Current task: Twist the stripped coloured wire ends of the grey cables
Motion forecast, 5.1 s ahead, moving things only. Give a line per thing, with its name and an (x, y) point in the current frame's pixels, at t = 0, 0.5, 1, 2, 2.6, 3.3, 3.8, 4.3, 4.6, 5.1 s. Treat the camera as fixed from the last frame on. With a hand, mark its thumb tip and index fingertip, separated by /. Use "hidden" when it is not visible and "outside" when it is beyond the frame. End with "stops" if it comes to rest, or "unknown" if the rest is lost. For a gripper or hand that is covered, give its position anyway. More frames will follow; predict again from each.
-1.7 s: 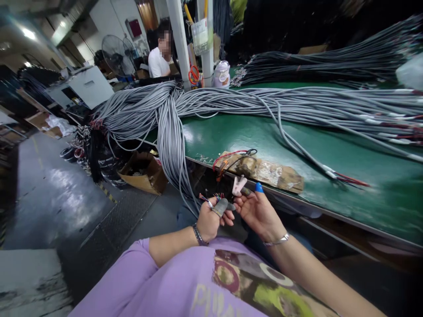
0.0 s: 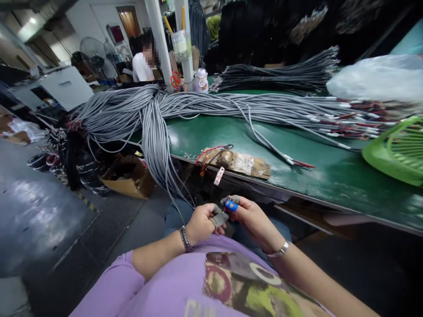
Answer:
grey cable with stripped coloured wire ends: (221, 211) (210, 202) (210, 200) (210, 200) (207, 199) (210, 197) (214, 192) (214, 192) (215, 194) (215, 198)
left hand: (230, 214)/(223, 218) (220, 203)/(216, 209) (217, 200)/(216, 210) (215, 201)/(214, 211) (213, 198)/(212, 207) (214, 194)/(210, 204) (222, 189)/(217, 198) (222, 189)/(218, 199) (223, 191)/(219, 200) (221, 194)/(217, 205)
right hand: (225, 203)/(224, 204) (216, 198)/(219, 201) (212, 197)/(213, 197) (213, 195)/(215, 200) (213, 193)/(215, 199) (228, 176)/(220, 186) (225, 167)/(218, 181) (226, 165)/(219, 177) (225, 165)/(218, 176) (222, 171)/(216, 177)

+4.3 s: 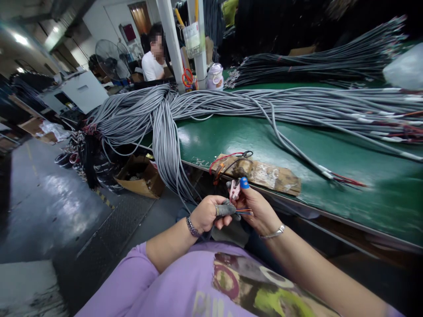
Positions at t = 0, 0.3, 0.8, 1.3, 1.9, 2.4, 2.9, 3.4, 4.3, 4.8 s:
grey cable with stripped coloured wire ends: (229, 208) (230, 210) (230, 215) (229, 209) (228, 211) (226, 212) (225, 210) (220, 207) (223, 206) (224, 210)
left hand: (239, 207)/(233, 216) (240, 209)/(234, 217) (238, 212)/(232, 222) (237, 206)/(234, 214) (237, 208)/(234, 217) (233, 207)/(231, 216) (233, 205)/(230, 214) (225, 203)/(225, 212) (228, 202)/(228, 212) (231, 208)/(228, 215)

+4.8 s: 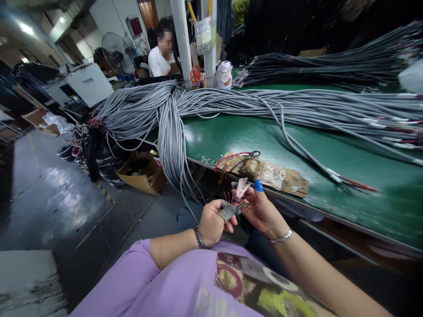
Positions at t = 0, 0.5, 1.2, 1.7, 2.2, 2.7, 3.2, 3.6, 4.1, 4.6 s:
grey cable with stripped coloured wire ends: (229, 208) (235, 220) (228, 214) (229, 211) (231, 214) (230, 213) (229, 210) (234, 206) stops
left hand: (237, 206)/(233, 213) (254, 228)/(242, 227) (238, 211)/(236, 219) (239, 209)/(235, 219) (243, 216)/(236, 224) (242, 213)/(236, 227) (237, 208)/(234, 217) (243, 204)/(240, 212) (243, 208)/(241, 217) (242, 206)/(239, 213)
right hand: (256, 180)/(240, 189) (240, 214)/(239, 217) (239, 211)/(243, 217) (237, 204)/(242, 213) (235, 208)/(231, 207) (234, 206)/(235, 211) (259, 187)/(240, 197) (248, 178)/(240, 191) (251, 178)/(241, 188) (247, 180)/(239, 190)

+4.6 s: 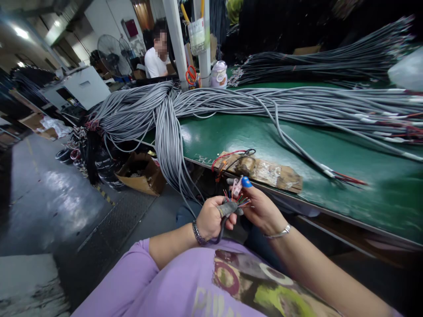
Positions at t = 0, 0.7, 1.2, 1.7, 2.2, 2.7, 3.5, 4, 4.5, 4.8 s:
left hand: (238, 203)/(236, 211) (236, 205)/(234, 214) (235, 198)/(234, 206) (235, 201)/(234, 210) (233, 200)/(231, 208) (232, 202)/(231, 210) (232, 197)/(232, 206) (233, 201)/(231, 209) (240, 213)/(233, 218) (242, 215)/(235, 223)
right hand: (243, 178)/(235, 188) (242, 178)/(234, 186) (243, 178)/(233, 186) (246, 177)/(235, 186) (243, 178)/(234, 186) (248, 176)/(235, 184) (246, 177)/(233, 186) (250, 178)/(235, 186) (235, 208)/(234, 208) (232, 208)/(235, 211)

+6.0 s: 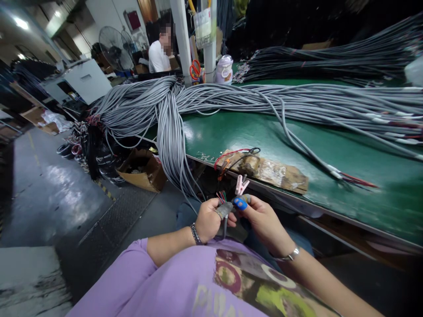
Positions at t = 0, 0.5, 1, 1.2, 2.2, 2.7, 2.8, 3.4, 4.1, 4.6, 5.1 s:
left hand: (233, 203)/(231, 211) (236, 207)/(232, 214) (235, 201)/(235, 208) (239, 199)/(237, 204) (238, 204)/(236, 211) (238, 199)/(237, 205) (237, 200)/(235, 206) (232, 202)/(229, 210) (237, 200)/(236, 205) stops
right hand: (235, 200)/(239, 207) (234, 201)/(239, 209) (253, 181)/(240, 191) (249, 180)/(238, 192) (248, 176)/(238, 183) (252, 178)/(238, 190) (248, 183)/(234, 193) (232, 199)/(233, 201) (249, 177)/(236, 187) (248, 175)/(237, 184) (251, 175)/(238, 184)

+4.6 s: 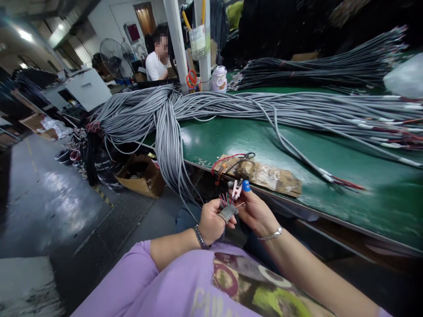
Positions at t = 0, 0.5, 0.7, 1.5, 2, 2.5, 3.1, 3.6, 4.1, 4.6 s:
left hand: (236, 205)/(233, 211) (236, 206)/(233, 211) (234, 206)/(232, 212) (243, 222)/(235, 224) (240, 219)/(236, 223) (229, 207)/(229, 216) (237, 207)/(237, 216) (237, 206)/(236, 213) (231, 205)/(230, 213) (239, 208)/(235, 212)
right hand: (244, 180)/(234, 188) (246, 180)/(234, 189) (250, 181)/(234, 189) (232, 212)/(232, 215) (231, 209)/(232, 213) (243, 198)/(239, 207) (244, 182)/(233, 189) (246, 181)/(234, 189) (244, 180)/(233, 188) (242, 178)/(234, 186)

